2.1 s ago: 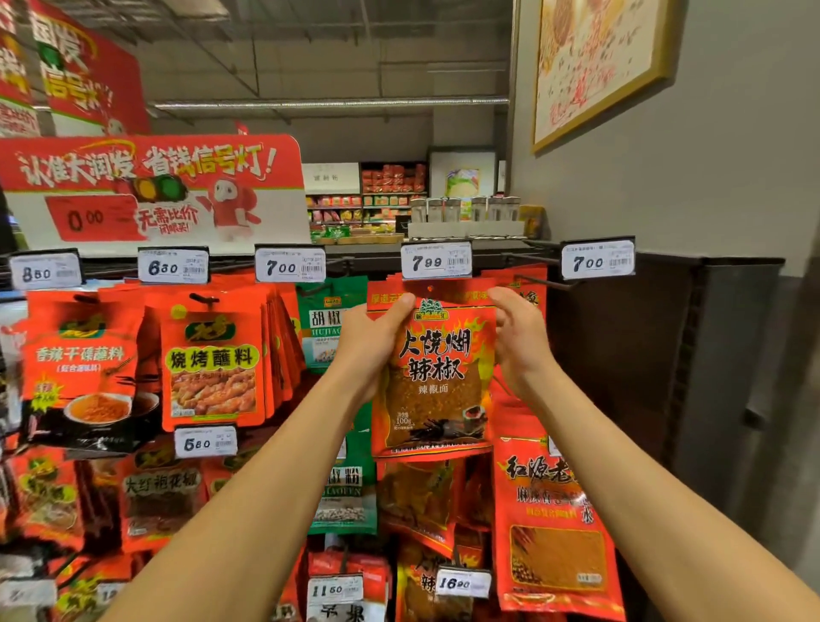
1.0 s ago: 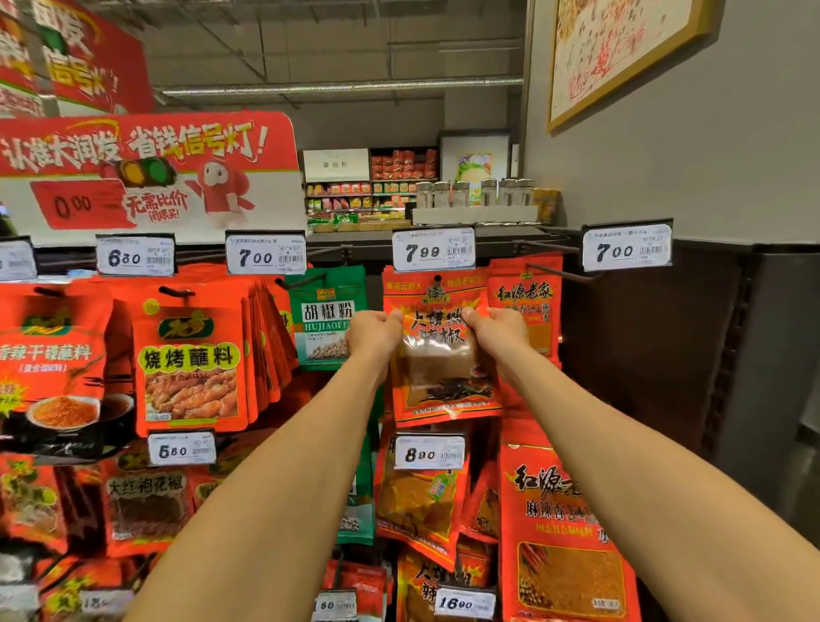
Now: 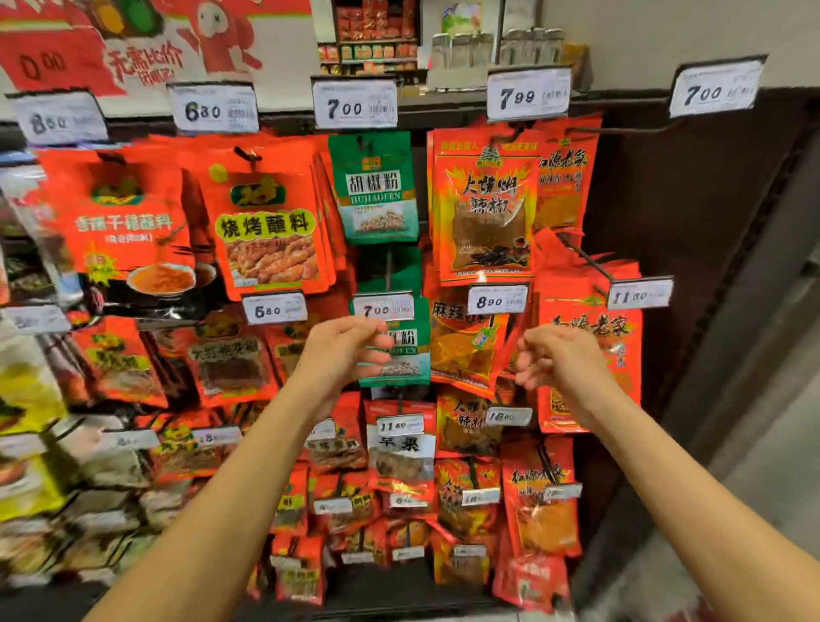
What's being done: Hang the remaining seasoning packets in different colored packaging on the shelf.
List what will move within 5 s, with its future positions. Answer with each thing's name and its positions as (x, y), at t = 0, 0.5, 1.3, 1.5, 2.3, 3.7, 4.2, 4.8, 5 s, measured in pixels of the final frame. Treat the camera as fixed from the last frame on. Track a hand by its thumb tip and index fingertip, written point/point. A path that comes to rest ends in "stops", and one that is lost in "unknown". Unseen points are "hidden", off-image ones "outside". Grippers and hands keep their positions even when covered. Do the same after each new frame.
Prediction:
red spicy dipping seasoning packet: hidden outside outside outside outside outside outside (350, 508) (367, 440)
red spicy dipping seasoning packet: hidden hidden hidden hidden hidden outside outside (440, 504) (487, 453)
left hand: (371, 327)/(386, 333) (343, 535)/(350, 535) outside outside outside outside outside (375, 501)/(376, 509) (389, 442)/(386, 441)
right hand: (527, 342)/(520, 352) (465, 525)/(461, 536) outside outside outside outside outside (457, 471)/(449, 454) (497, 396)/(491, 392)

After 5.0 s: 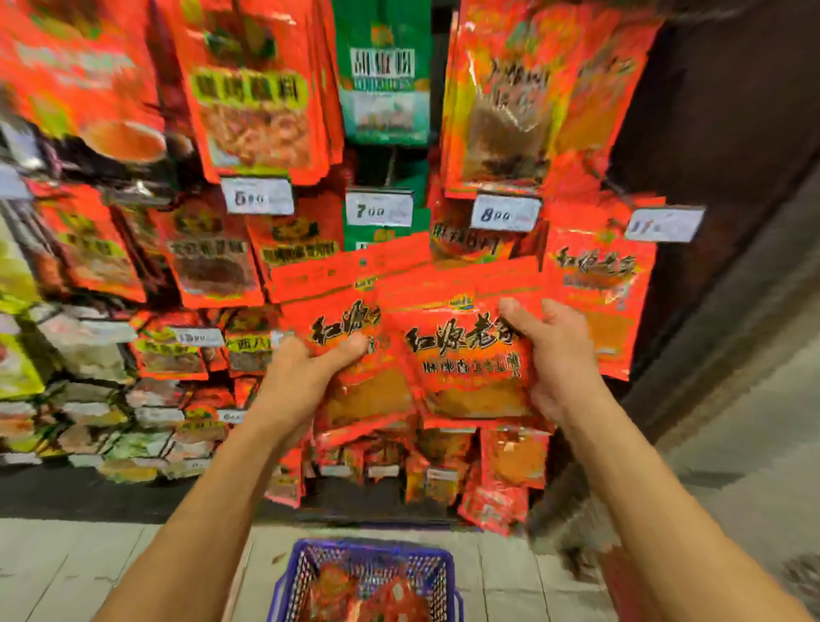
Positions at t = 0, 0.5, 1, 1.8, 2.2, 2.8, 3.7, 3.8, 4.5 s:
red spicy dipping seasoning packet: (348, 344) (473, 237) (589, 164) (598, 163) (614, 158) (627, 163) (678, 152) (694, 148) (677, 134)
red spicy dipping seasoning packet: (474, 349) outside outside outside (806, 89) (773, 96) outside outside hidden
left hand: (370, 344)/(368, 344) (464, 203)/(466, 191) (621, 76)/(612, 67) (633, 73)/(610, 65) (646, 77)/(638, 67) (653, 77)/(648, 70) (726, 36)/(707, 49) (747, 17)/(717, 45) (729, 9)/(712, 37)
right hand: (491, 310)/(486, 305) (738, 127)/(720, 122) (781, 34)/(766, 48) (776, 21)/(776, 46) (749, 37)/(748, 44) (713, 35)/(711, 59) (803, 28)/(749, 55) (811, 23)/(773, 49) (766, 29)/(741, 63)

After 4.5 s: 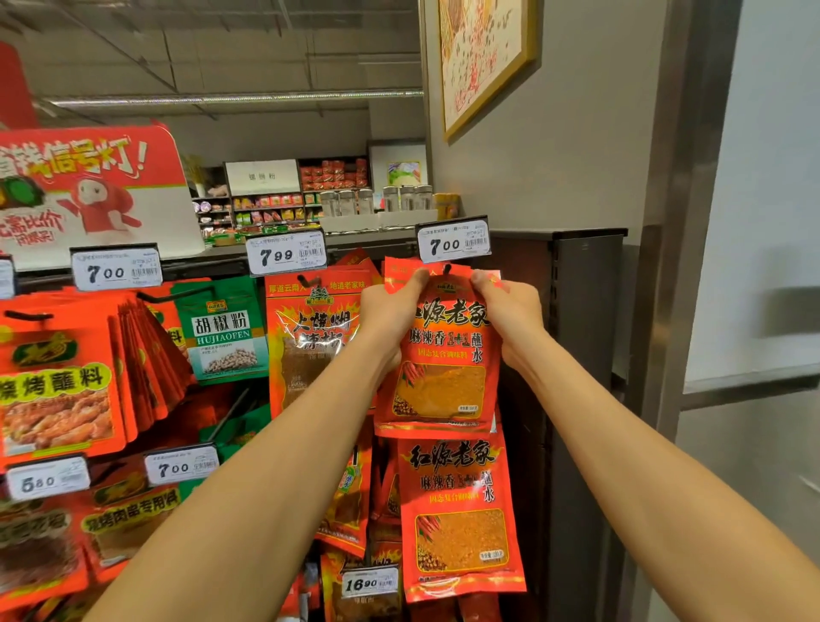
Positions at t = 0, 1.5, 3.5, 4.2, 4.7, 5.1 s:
red spicy dipping seasoning packet: (442, 349) (321, 346) stops
left hand: (430, 272)/(429, 288) (294, 439)/(303, 450) outside outside outside outside
right hand: (471, 274)/(469, 294) (448, 431)/(437, 440) outside outside outside outside

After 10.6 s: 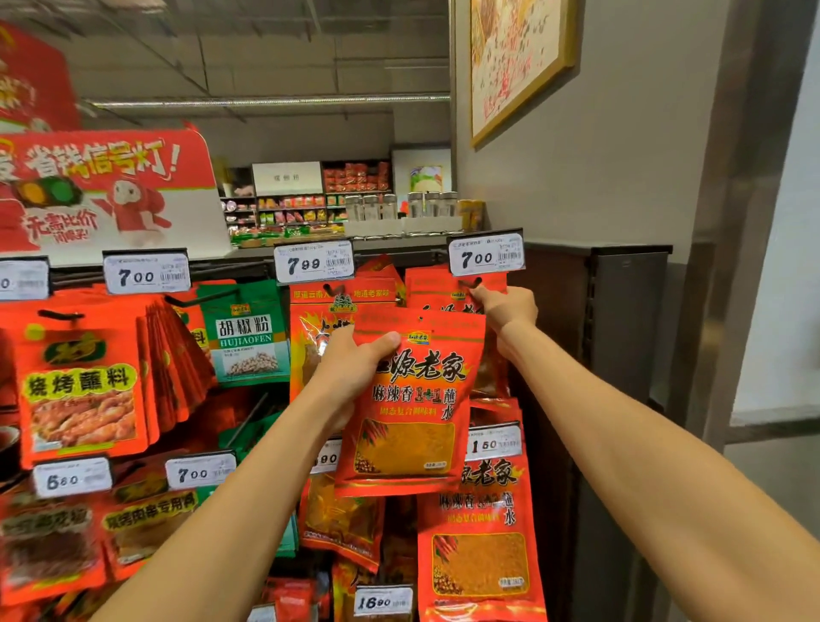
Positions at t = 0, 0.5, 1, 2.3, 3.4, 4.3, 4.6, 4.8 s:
red spicy dipping seasoning packet: (482, 331) (478, 298) (425, 284) hidden hidden hidden hidden hidden
red spicy dipping seasoning packet: (414, 399) (421, 393) (482, 369) (466, 351) (450, 341) stops
left hand: (398, 335)/(400, 330) (408, 327)/(407, 324) (462, 283)/(462, 301) (426, 303)/(427, 318) (316, 416)/(332, 422) outside outside outside
right hand: (469, 285)/(477, 296) (482, 287)/(493, 296) (506, 283)/(506, 294) (485, 305)/(483, 324) (488, 408)/(478, 417) outside outside outside

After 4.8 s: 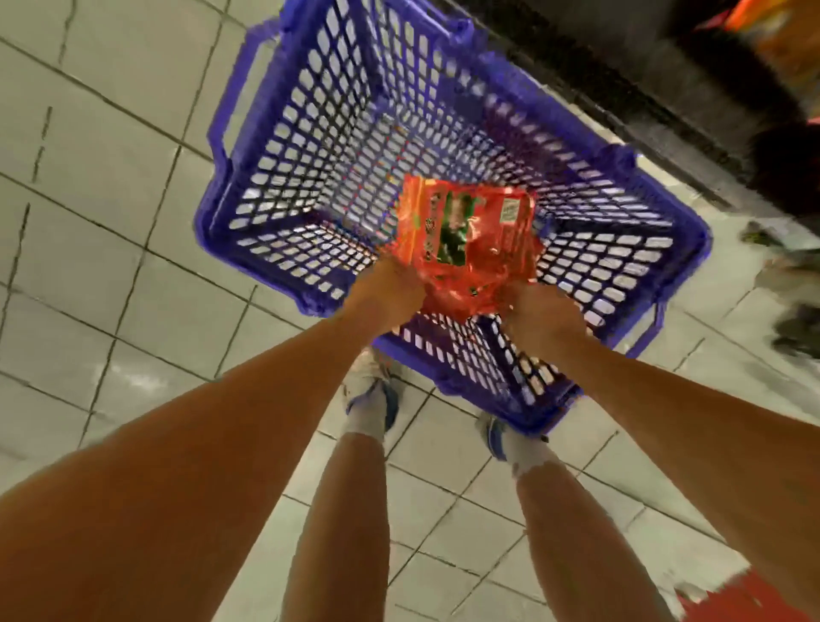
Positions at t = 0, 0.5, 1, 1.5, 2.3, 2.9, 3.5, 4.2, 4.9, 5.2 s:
red spicy dipping seasoning packet: (461, 228) (452, 228) (386, 220) (366, 208) hidden hidden hidden hidden hidden hidden
red spicy dipping seasoning packet: hidden (459, 270) (471, 235) (470, 250) hidden hidden hidden hidden hidden hidden
left hand: (412, 289)/(411, 291) (421, 283)/(430, 291) (385, 230)/(372, 213) (366, 214)/(357, 188) unknown
right hand: (507, 311)/(509, 305) (484, 264)/(474, 250) (467, 257)/(469, 244) (485, 281)/(477, 261) unknown

